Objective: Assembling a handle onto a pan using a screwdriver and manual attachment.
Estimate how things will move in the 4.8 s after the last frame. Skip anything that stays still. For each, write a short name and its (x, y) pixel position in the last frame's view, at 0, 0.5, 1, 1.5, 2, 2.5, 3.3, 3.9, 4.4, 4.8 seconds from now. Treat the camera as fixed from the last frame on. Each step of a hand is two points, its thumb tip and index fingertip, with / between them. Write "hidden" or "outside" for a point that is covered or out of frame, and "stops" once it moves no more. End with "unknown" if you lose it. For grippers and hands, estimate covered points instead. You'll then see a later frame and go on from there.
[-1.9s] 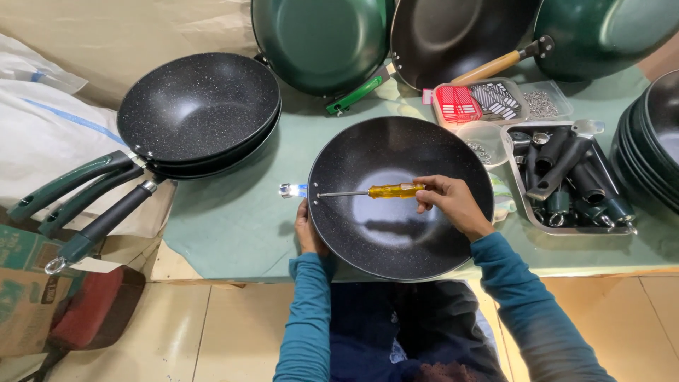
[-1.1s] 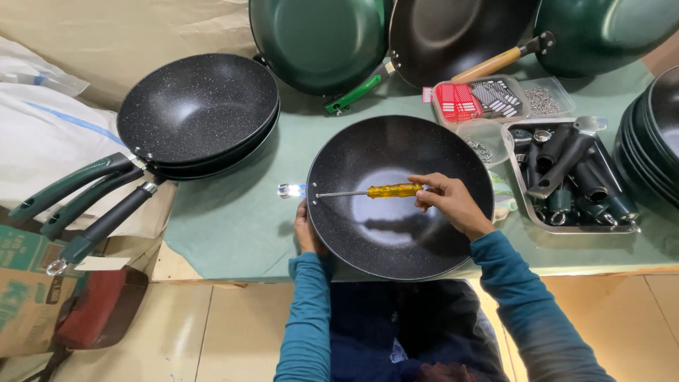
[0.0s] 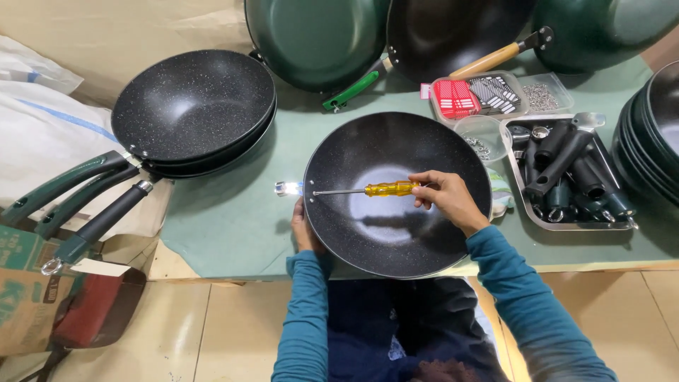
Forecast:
right hand: (416, 191)/(413, 178) (417, 186)/(413, 173) (414, 186)/(409, 173) (413, 185)/(408, 173) (409, 192)/(408, 178) (409, 175)/(406, 173) (411, 183)/(405, 187) (413, 180)/(410, 186) (413, 189)/(411, 174) (411, 181)/(409, 178)

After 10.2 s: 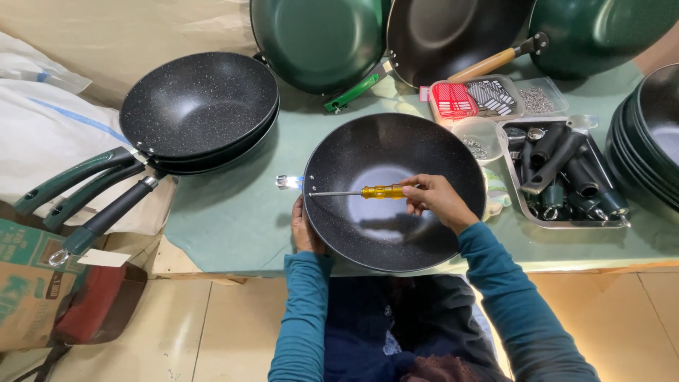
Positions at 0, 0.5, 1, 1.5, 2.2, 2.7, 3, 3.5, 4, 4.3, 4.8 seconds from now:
black speckled wok: (395, 192) (407, 199) (400, 175) (400, 175) (372, 149) (410, 146) (402, 162) (387, 162) (383, 170) (373, 172) (374, 167)
yellow-handled screwdriver: (371, 192) (379, 184) (466, 184) (478, 204) (469, 173) (488, 177) (500, 179) (522, 184) stops
left hand: (305, 201)/(305, 195) (298, 211)/(298, 203) (472, 220)/(462, 198) (485, 235)/(483, 214) (445, 233)/(447, 236) (418, 251)/(437, 253) (341, 229)/(347, 232) (356, 237)/(343, 229) (326, 229)/(320, 226) (307, 217)/(306, 211) (366, 236)/(367, 229)
right hand: (404, 189)/(403, 185) (418, 182)/(413, 176) (507, 211)/(508, 200) (492, 241)/(501, 227) (469, 210)/(472, 193) (456, 123)/(458, 108) (466, 134)/(465, 132) (442, 226)/(448, 201) (467, 187)/(467, 165) (441, 213)/(447, 191) (451, 234)/(445, 214)

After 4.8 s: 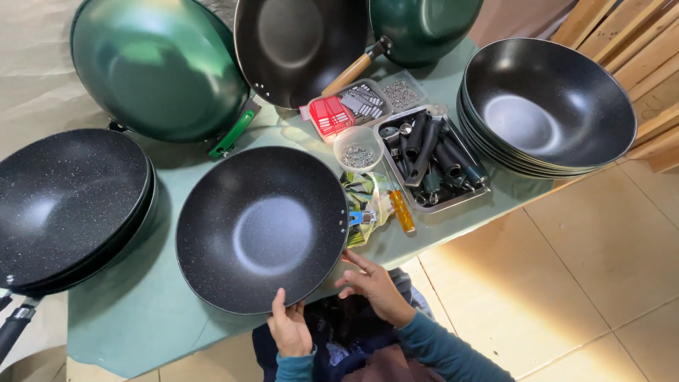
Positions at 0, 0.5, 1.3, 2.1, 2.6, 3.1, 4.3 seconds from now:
black tubular handle grip: (417, 133) (417, 133) (417, 127) (442, 181) (410, 234) (400, 233) (417, 235)
left hand: (278, 295)/(279, 283) (351, 289)/(348, 272) (350, 234)/(357, 226) (353, 239)/(360, 230) stops
right hand: (347, 275)/(341, 250) (421, 191)/(415, 179) (408, 156)/(411, 144) (477, 174)/(480, 165) (422, 221)/(409, 210) (412, 218)/(388, 225) (434, 242)/(431, 227)

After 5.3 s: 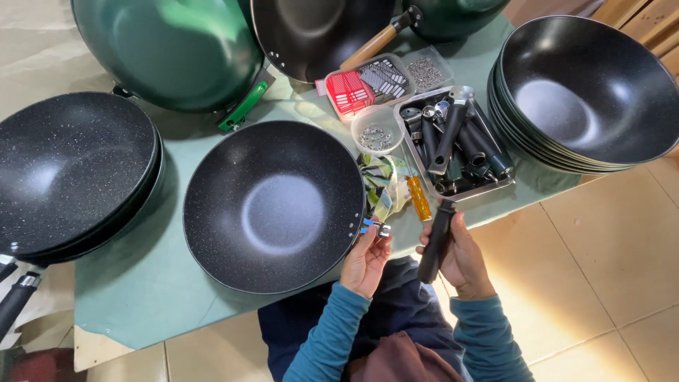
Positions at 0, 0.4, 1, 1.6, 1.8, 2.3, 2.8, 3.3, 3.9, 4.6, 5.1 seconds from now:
black tubular handle grip: (436, 242) (429, 236) (438, 230) (444, 233) (440, 235) (439, 238) (443, 238) (433, 236) (430, 238) (425, 238) (423, 238)
right hand: (466, 209)/(435, 212) (425, 241)/(417, 220) (451, 239)/(453, 220) (476, 224)/(480, 225) (470, 224)/(474, 226) (469, 230)/(469, 226) (467, 229)/(464, 226) (463, 228)/(467, 230) (460, 229)/(461, 230) (436, 245)/(443, 230) (432, 245)/(435, 232)

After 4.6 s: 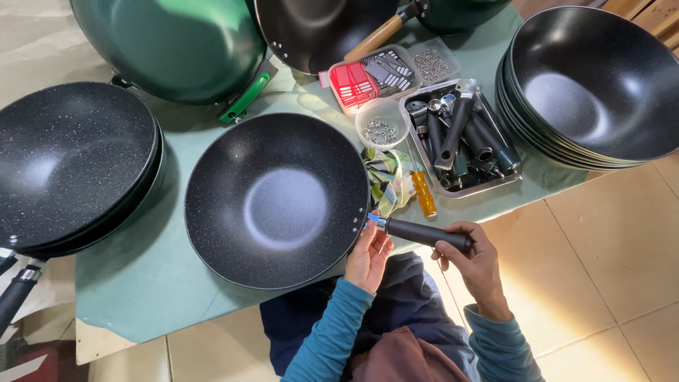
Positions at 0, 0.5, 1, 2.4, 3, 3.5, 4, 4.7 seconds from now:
black tubular handle grip: (426, 236) (425, 235) (425, 232) (418, 206) stops
green handle end cap with long bolt: (459, 163) (459, 163) (459, 163) (454, 164) (502, 198) (547, 242) (546, 236) (482, 213)
left hand: (371, 222)/(375, 213) (366, 221)/(373, 212) (365, 220)/(375, 212) (412, 203)/(405, 209) (413, 203)/(409, 204) (409, 209)/(411, 202) stops
right hand: (439, 243)/(446, 227) (434, 242)/(437, 229) (434, 239)/(439, 221) (447, 174)/(457, 155) (503, 213)/(509, 187) (558, 262)/(543, 231) (557, 252)/(540, 224) (495, 228)/(476, 200)

